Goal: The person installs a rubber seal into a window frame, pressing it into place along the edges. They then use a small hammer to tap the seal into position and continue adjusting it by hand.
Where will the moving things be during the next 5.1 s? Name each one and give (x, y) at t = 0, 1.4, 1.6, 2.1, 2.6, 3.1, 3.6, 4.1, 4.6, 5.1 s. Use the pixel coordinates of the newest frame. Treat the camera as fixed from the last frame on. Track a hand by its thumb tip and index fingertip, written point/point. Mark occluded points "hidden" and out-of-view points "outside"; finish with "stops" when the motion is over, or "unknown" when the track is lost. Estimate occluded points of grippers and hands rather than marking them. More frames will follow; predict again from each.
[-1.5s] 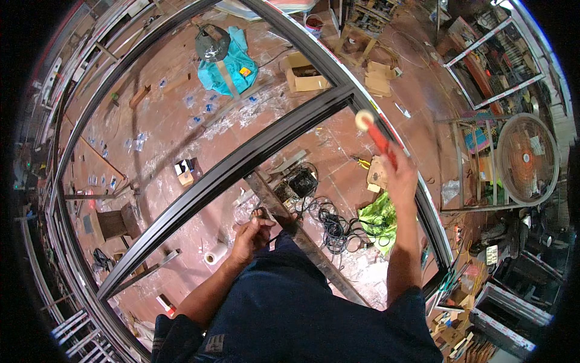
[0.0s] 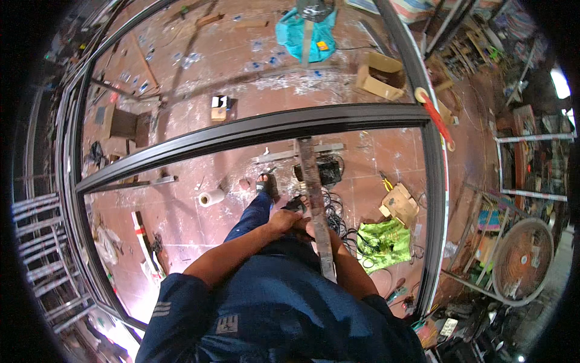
black rubber seal strip: (300, 218) (152, 186) (136, 187) (144, 176) (139, 172) (139, 181) (120, 187) (120, 178) (156, 167) (279, 161)
left hand: (296, 215)/(296, 217) (165, 192)/(167, 195) (131, 182)/(137, 185) (116, 177)/(116, 179) (121, 177)/(116, 177) (102, 183)/(102, 185) (95, 187)/(89, 189) (105, 191)/(98, 185) (157, 179)/(152, 166) (266, 167)/(272, 154)
right hand: (309, 218)/(306, 219) outside/(154, 141) (226, 106)/(220, 143) (302, 111)/(288, 133) (167, 131)/(178, 131) (198, 115)/(216, 112) (178, 126)/(194, 121) (164, 130)/(174, 132) (258, 96)/(249, 113) (391, 174)/(383, 182)

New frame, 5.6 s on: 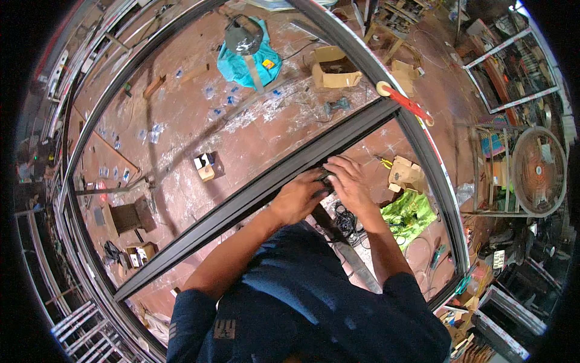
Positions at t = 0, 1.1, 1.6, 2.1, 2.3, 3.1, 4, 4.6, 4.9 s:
black rubber seal strip: (326, 180) (262, 224) (244, 252) (272, 206) (281, 189) (287, 156) (286, 170) (283, 170) (292, 171)
left hand: (322, 199)/(321, 190) (169, 255)/(176, 254) (153, 262)/(158, 260) (169, 248)/(174, 248) (177, 240)/(182, 243) (140, 215)/(152, 227) (170, 222)/(181, 224) (205, 211)/(212, 215) (221, 214)/(220, 211)
right hand: (332, 178)/(331, 166) (397, 165)/(389, 167) (376, 198)/(373, 197) (375, 139)/(374, 144) (375, 131)/(376, 136) (369, 129)/(366, 136) (370, 127)/(363, 133) (369, 126)/(362, 132) (363, 129)/(361, 134)

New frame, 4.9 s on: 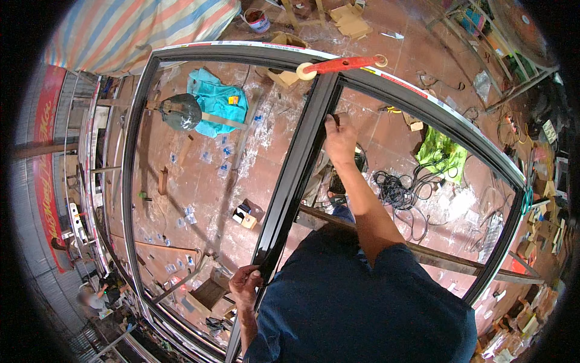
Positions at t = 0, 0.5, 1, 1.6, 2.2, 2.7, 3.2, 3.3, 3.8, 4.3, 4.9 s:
black rubber seal strip: (288, 204) (288, 201) (296, 189) (301, 180) (303, 175) (304, 177) (305, 181) (308, 180) (306, 183) (302, 188) (303, 191)
left hand: (255, 272)/(255, 267) (250, 272)/(253, 268) (277, 245)/(271, 251) (283, 237)/(276, 245) (283, 236)/(276, 242) (282, 234)/(278, 232) (272, 233)/(284, 232) (271, 230)/(283, 228) (282, 231)/(283, 234) (281, 230)/(291, 237) (289, 230)/(286, 227)
right hand: (327, 117)/(330, 122) (324, 123)/(327, 127) (327, 122)/(334, 125) (333, 100)/(340, 104) (344, 84)/(337, 92) (336, 100)/(333, 110) (331, 108)/(329, 116) (332, 108)/(329, 115) (328, 120)/(327, 130) (324, 132)/(322, 138) (319, 145)/(319, 154)

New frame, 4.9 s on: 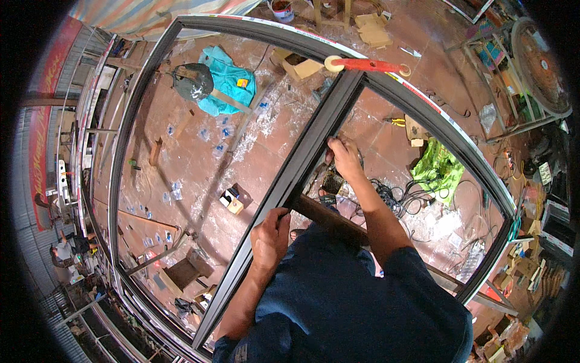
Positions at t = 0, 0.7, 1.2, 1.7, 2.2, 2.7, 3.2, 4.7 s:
black rubber seal strip: (306, 179) (301, 190) (300, 193) (299, 197) (294, 204) (294, 210) (294, 204) (307, 176)
left hand: (286, 216)/(283, 212) (289, 217)/(288, 209) (292, 219)/(290, 205) (292, 219)/(290, 204) (287, 228)/(284, 216) (281, 236)/(279, 227) (289, 234)/(286, 217) (298, 208)/(304, 196)
right hand: (331, 138)/(328, 147) (318, 161)/(318, 170) (312, 171)/(314, 180) (307, 190)/(306, 186) (305, 190)/(311, 196) (307, 193)/(315, 196) (304, 193)/(308, 197) (307, 174)/(313, 179)

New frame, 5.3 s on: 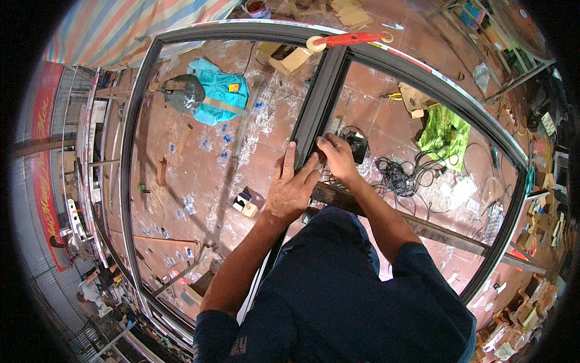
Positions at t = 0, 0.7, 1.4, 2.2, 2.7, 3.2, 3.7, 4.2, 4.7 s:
black rubber seal strip: (315, 150) (315, 149) (319, 141) (319, 135) (319, 134) (319, 133) (322, 129) (319, 136) (318, 142)
right hand: (318, 142)/(321, 151) (323, 129)/(324, 137) (331, 110)/(325, 118) (334, 100)/(334, 106) (334, 94)/(333, 98) (337, 84)/(333, 93) (349, 62)/(342, 72) (332, 107)/(328, 120) (311, 159)/(316, 158)

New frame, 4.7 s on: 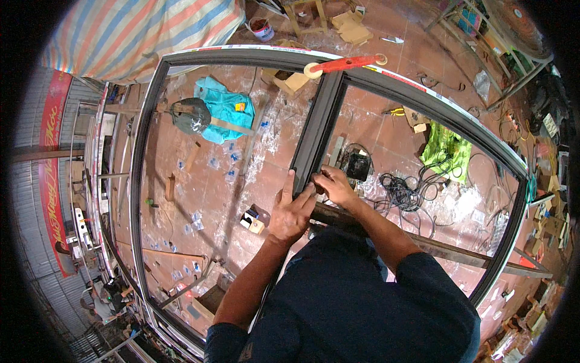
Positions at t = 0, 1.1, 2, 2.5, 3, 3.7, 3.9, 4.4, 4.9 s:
right hand: (312, 181)/(317, 180) (319, 155)/(322, 165) (327, 140)/(326, 151) (328, 136)/(327, 146) (316, 170)/(318, 178) (325, 148)/(326, 152) (328, 135)/(327, 141) (310, 190)/(314, 187) (327, 136)/(327, 142)

